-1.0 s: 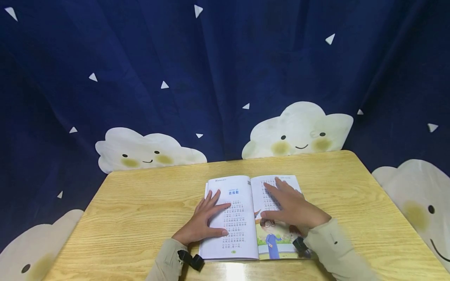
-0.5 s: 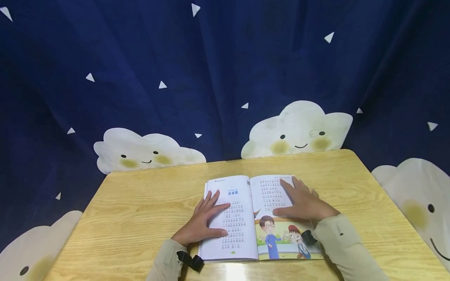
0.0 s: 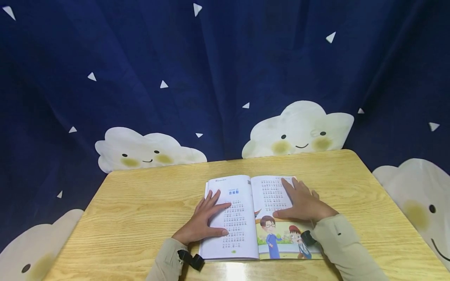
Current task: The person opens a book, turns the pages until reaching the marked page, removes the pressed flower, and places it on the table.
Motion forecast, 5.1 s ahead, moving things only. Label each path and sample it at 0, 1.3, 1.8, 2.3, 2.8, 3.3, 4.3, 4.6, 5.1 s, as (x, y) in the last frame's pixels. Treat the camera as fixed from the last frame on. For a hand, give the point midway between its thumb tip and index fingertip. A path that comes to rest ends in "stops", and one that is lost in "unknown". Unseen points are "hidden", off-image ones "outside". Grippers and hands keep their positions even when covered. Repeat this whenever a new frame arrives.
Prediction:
right hand: (279, 196) (280, 191) (287, 176) (296, 173) (283, 180) (255, 211) (248, 222) stops

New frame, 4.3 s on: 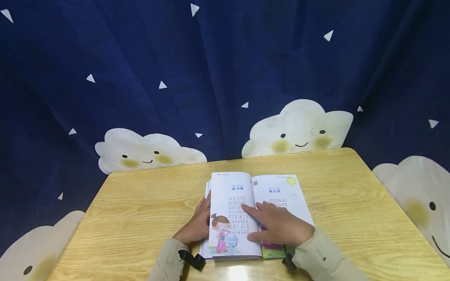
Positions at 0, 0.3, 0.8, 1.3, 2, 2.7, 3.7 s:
left hand: (228, 213) (227, 210) (217, 197) (213, 193) unknown
right hand: (247, 221) (249, 222) (248, 221) (249, 214) (295, 175) (268, 228) (274, 218)

